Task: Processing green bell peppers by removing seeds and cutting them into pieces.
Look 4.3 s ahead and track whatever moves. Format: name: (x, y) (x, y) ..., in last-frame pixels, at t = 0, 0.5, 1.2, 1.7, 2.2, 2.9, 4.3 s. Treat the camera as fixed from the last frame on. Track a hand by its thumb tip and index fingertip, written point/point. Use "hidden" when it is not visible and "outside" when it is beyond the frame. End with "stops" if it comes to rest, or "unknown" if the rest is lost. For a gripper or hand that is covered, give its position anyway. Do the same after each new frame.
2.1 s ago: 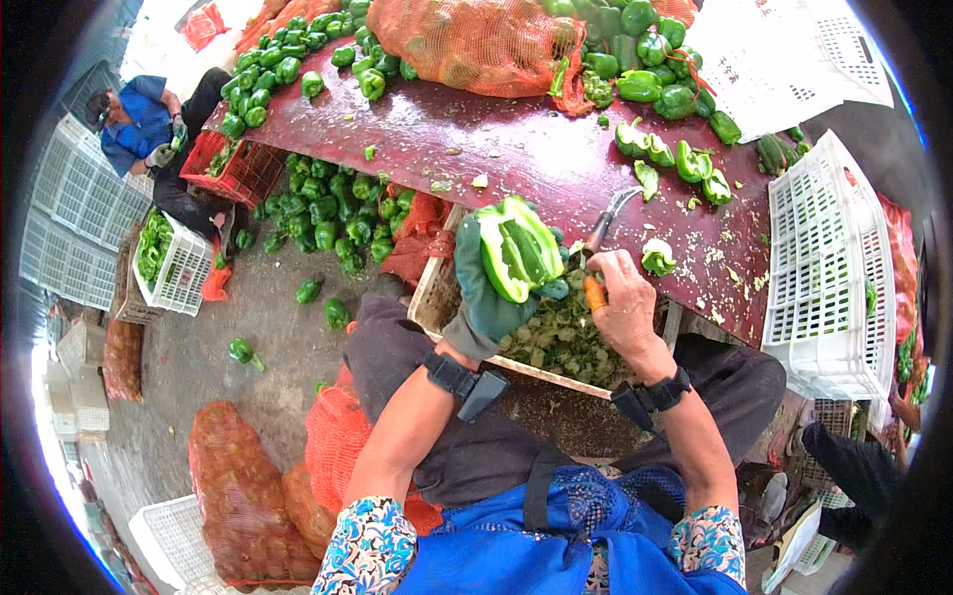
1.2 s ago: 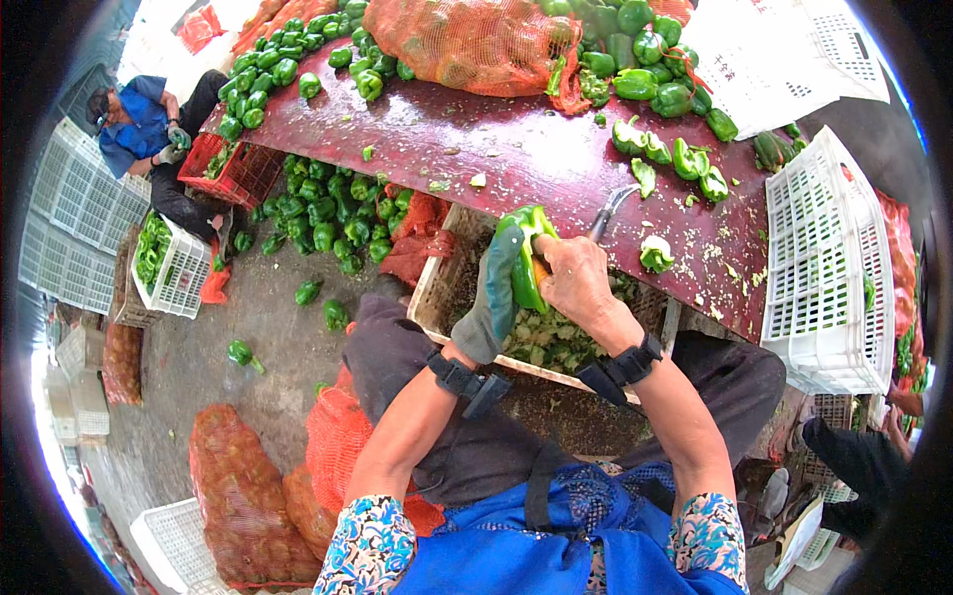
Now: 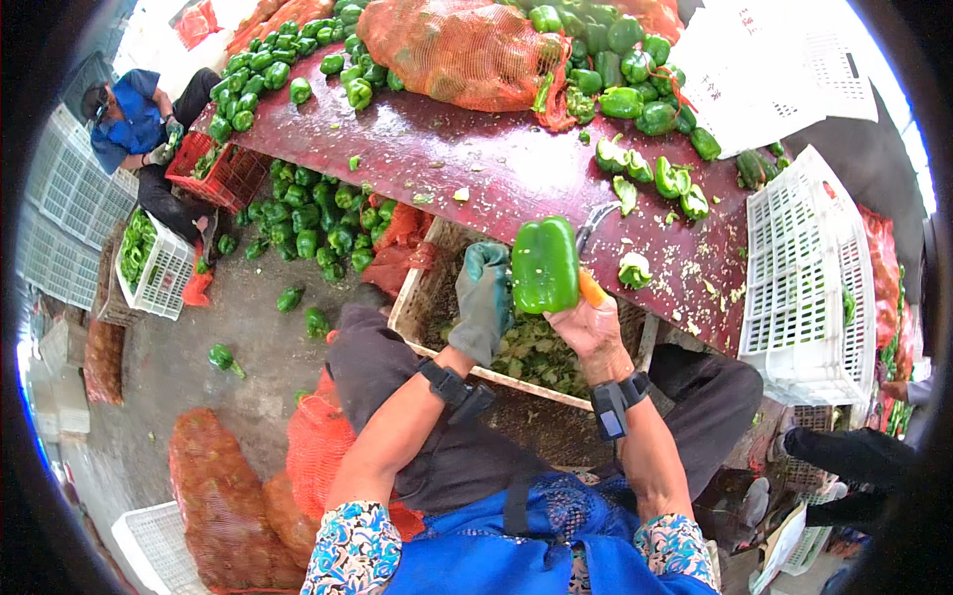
green bell pepper half: (545, 266) (576, 265) (583, 270) (587, 274) (587, 284) (595, 293) (614, 276)
left hand: (499, 254)/(503, 250) (564, 302)/(569, 253) (568, 311)/(572, 268) (550, 287)/(543, 233) (538, 273)/(535, 235) (576, 322)/(568, 259) (540, 283)/(531, 240)
right hand: (586, 269)/(563, 253) (607, 274)/(581, 260) (612, 275)/(590, 261) (622, 281)/(597, 261) (627, 287)/(597, 259) (621, 287)/(603, 258) (647, 265)/(627, 242)

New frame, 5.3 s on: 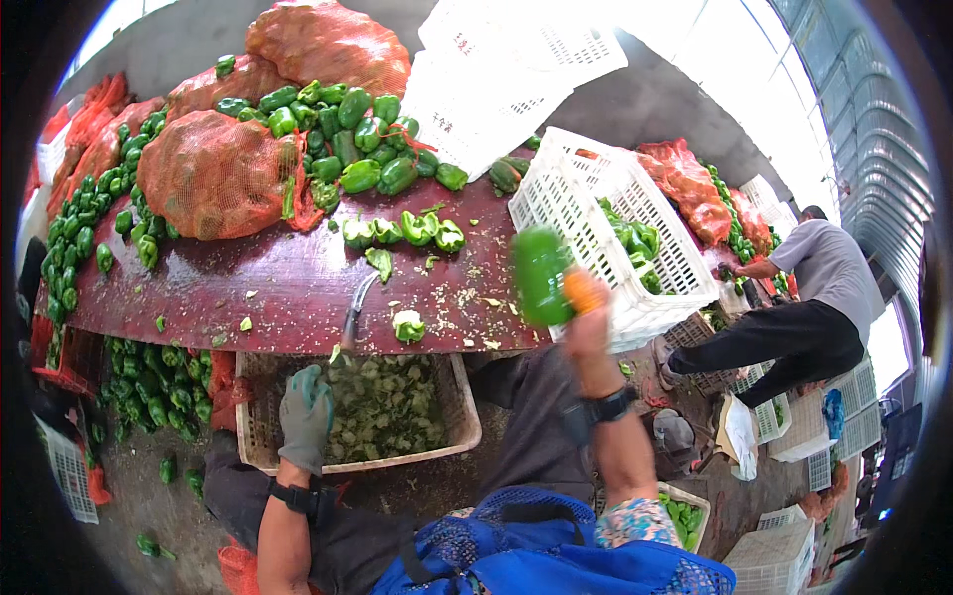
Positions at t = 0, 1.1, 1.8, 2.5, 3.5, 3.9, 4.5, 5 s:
left hand: (323, 389)/(314, 369) (292, 363)/(304, 338) (109, 414)/(118, 377) (306, 393)/(307, 386) (348, 401)/(392, 410) (303, 400)/(349, 384) (212, 438)/(223, 386) (303, 594)/(263, 593)
right hand: (576, 270)/(557, 268) (359, 384)/(336, 369) (363, 366)/(352, 366) (358, 383)/(348, 390) (403, 360)/(389, 368) (371, 433)/(349, 399) (389, 367)/(375, 356) (333, 415)/(325, 423)

